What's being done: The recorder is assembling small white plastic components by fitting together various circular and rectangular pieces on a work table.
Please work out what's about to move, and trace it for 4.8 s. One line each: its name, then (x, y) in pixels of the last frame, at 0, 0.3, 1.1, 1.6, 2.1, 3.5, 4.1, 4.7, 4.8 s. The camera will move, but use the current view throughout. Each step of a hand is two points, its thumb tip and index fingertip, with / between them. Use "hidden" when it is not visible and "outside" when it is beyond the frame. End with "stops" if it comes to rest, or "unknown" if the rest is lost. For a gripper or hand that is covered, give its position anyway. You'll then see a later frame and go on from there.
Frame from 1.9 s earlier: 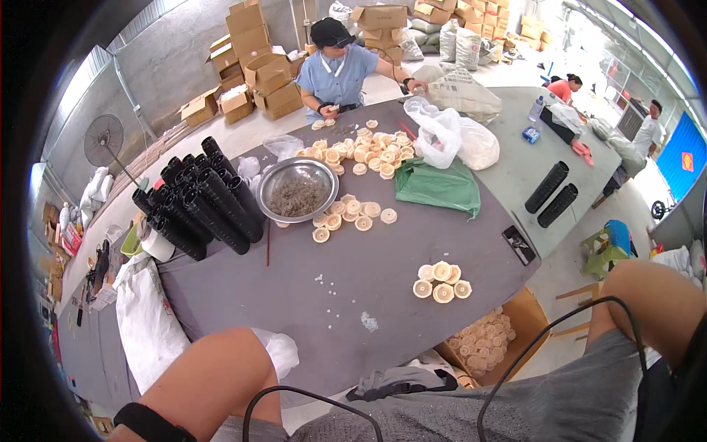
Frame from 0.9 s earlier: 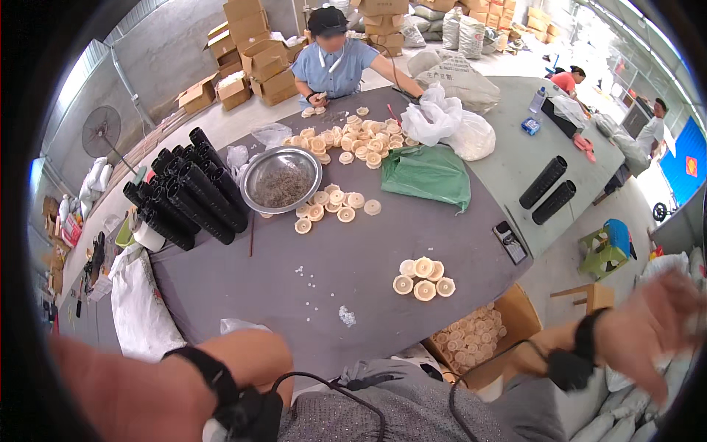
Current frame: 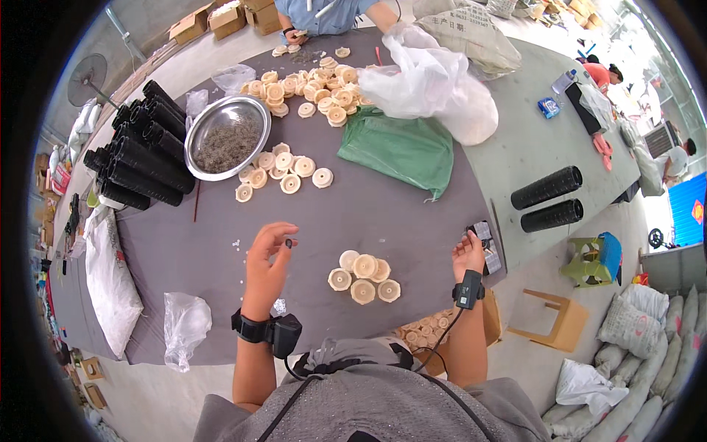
white plastic bag of parts: (431, 88) (431, 88) (411, 67) (420, 98) (436, 117) (433, 148) (434, 141) stops
left hand: (288, 244)/(295, 231) (331, 231)/(337, 213) (407, 133)/(407, 120) (441, 168)/(437, 158) (450, 180)/(451, 178) (468, 112)/(466, 113) (461, 106)/(461, 107) (435, 112)/(440, 113) (434, 114)/(440, 114)
right hand: (473, 235)/(470, 233) (471, 199)/(469, 197) (392, 83)/(392, 74) (447, 107)/(463, 100) (459, 106)/(458, 102) (481, 116)/(477, 116) (477, 120)/(471, 118) (461, 118)/(451, 113) (460, 118)/(450, 113)

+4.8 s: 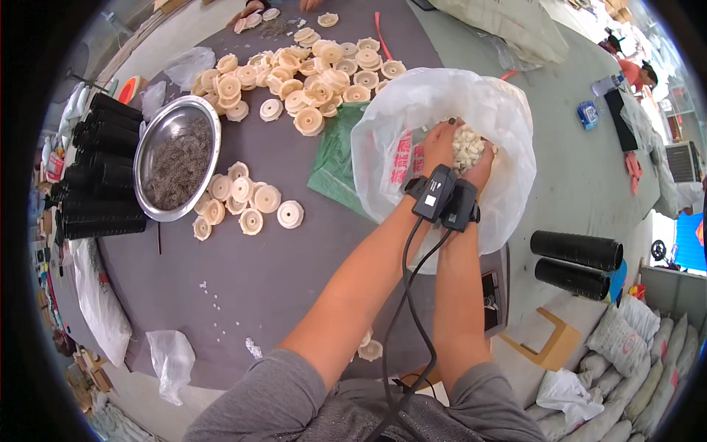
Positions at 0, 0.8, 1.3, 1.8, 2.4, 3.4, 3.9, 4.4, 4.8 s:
handful of small white pegs: (468, 148) (412, 200) (274, 263) (252, 278) (248, 279) (238, 305) stops
left hand: (451, 125)/(459, 124) (382, 175)/(399, 172) (242, 255)/(249, 247) (226, 275)/(232, 269) (219, 279)/(223, 268) (166, 385)/(159, 372) (315, 411)/(316, 412) (282, 393)/(285, 392) (276, 406)/(275, 402)
right hand: (489, 140)/(474, 128) (439, 193)/(426, 172) (285, 252)/(276, 232) (254, 271)/(246, 260) (257, 269)/(255, 255) (433, 378)/(433, 356) (426, 355)/(422, 354) (413, 339)/(413, 337) (410, 325)/(409, 324)

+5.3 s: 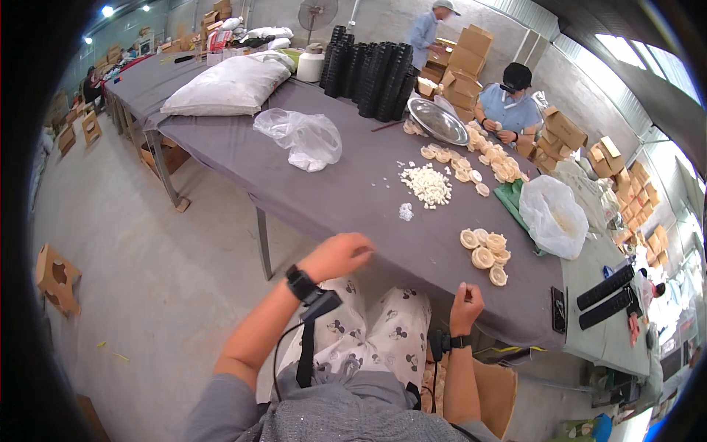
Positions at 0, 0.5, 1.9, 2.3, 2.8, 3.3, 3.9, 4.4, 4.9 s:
small white peg: hidden hidden hidden (461, 236) (445, 242) (451, 242) (442, 248) (440, 251) (459, 227)
left hand: (367, 258)/(371, 253) (387, 238)/(391, 234) (438, 222)/(441, 221) (456, 242)/(462, 229) (452, 181)/(450, 171) (403, 193)/(404, 184) (409, 161)/(405, 153) (411, 157)/(409, 154) (446, 215)/(451, 210)
right hand: (464, 285)/(463, 292) (433, 272)/(436, 275) (440, 267)/(446, 263) (463, 239)/(459, 236) (448, 244)/(445, 242) (454, 242)/(452, 242) (444, 248)/(444, 248) (441, 251)/(443, 250) (455, 232)/(461, 225)

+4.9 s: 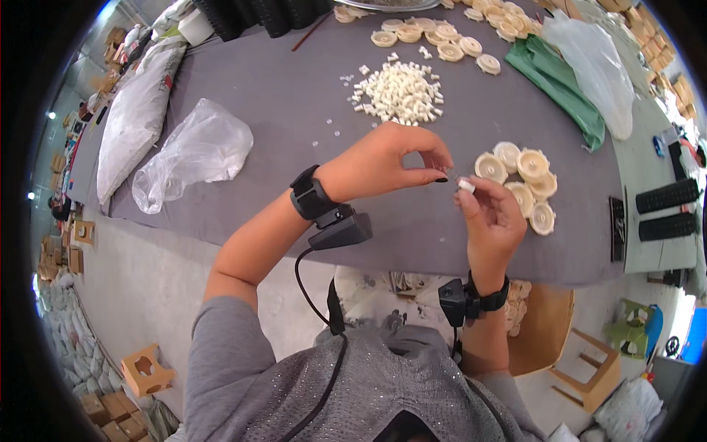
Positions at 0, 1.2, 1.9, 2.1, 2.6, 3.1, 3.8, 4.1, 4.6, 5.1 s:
round beige plastic cap: (450, 51) (450, 51) (450, 51) (450, 51) (453, 56) (510, 200) (517, 303) (510, 310) (509, 312) (473, 297)
small white peg: (466, 186) (456, 278) (454, 217) (458, 222) (458, 223) (510, 243) (508, 296) (506, 297) hidden hidden
left hand: (437, 177)/(444, 164) (440, 282)/(446, 270) (445, 88)/(439, 69) (454, 67)/(449, 52) (448, 63)/(441, 54) (485, 210)/(516, 164) (496, 307)/(517, 254) (494, 316)/(516, 279) (494, 309)/(513, 279) (469, 294)/(479, 271)
right hand: (461, 199)/(470, 182) (458, 281)/(458, 269) (457, 227)/(456, 221) (459, 231)/(460, 224) (458, 235)/(460, 229) (512, 255)/(516, 244) (506, 302)/(515, 299) (501, 304)/(512, 299) (504, 299)/(519, 292) (477, 288)/(488, 280)

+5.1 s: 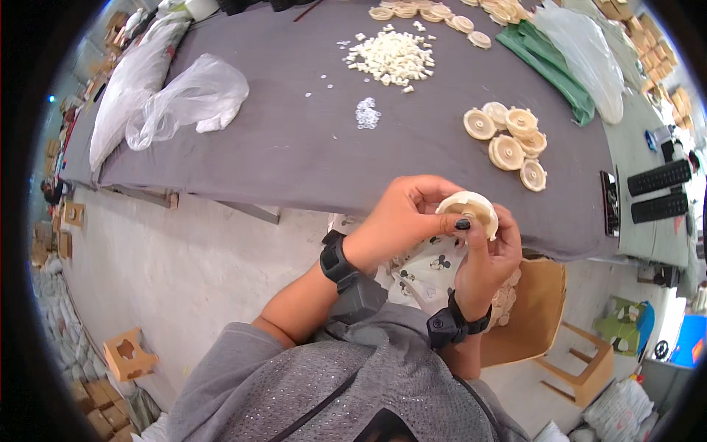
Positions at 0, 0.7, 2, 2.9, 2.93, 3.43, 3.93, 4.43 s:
round beige plastic cap: (467, 214) (374, 154) (433, 264) (498, 181) (517, 171) (523, 123) (550, 137) (550, 137)
small white peg: hidden (401, 89) (401, 89) (401, 89) (401, 89) (401, 89) (408, 90) (417, 84)
left hand: (462, 224)/(471, 201) (360, 157)/(359, 143) (401, 278)/(412, 285) (414, 206)/(419, 147) (411, 198)/(411, 139) (387, 169)/(394, 154) (394, 177)/(398, 166) (354, 102)/(356, 90)
right hand: (470, 223)/(481, 216) (420, 121)/(424, 115) (416, 257)/(417, 236) (479, 183)/(486, 170) (502, 167)/(507, 158) (529, 117)/(534, 113) (422, 96)/(425, 88) (428, 89)/(433, 85)

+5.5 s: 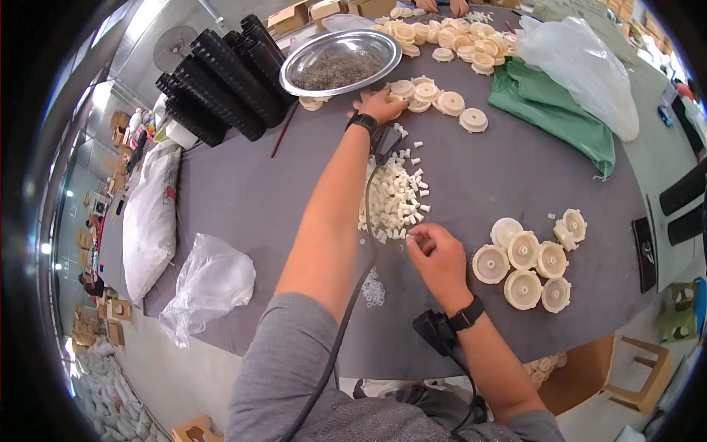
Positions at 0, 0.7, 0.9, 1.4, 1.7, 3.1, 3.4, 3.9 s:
round beige plastic cap: hidden hidden hidden (440, 180) (395, 218) (354, 262) (360, 259) (360, 259)
bunch of beige plastic caps: (387, 99) (454, 152) (455, 172) (443, 180) stops
left hand: (408, 109)/(386, 88) (468, 177)/(468, 139) (466, 205)/(473, 165) (445, 199)/(447, 152) (409, 227)/(390, 184) (347, 250)/(348, 225) (355, 170)/(348, 153) (359, 160)/(359, 154)
right hand: (411, 244)/(416, 236) (407, 243)/(411, 236) (403, 249)/(406, 242) (401, 258)/(400, 250) (423, 233)/(424, 220) (420, 233)/(426, 225) (424, 232)/(429, 225) (424, 232)/(430, 220)

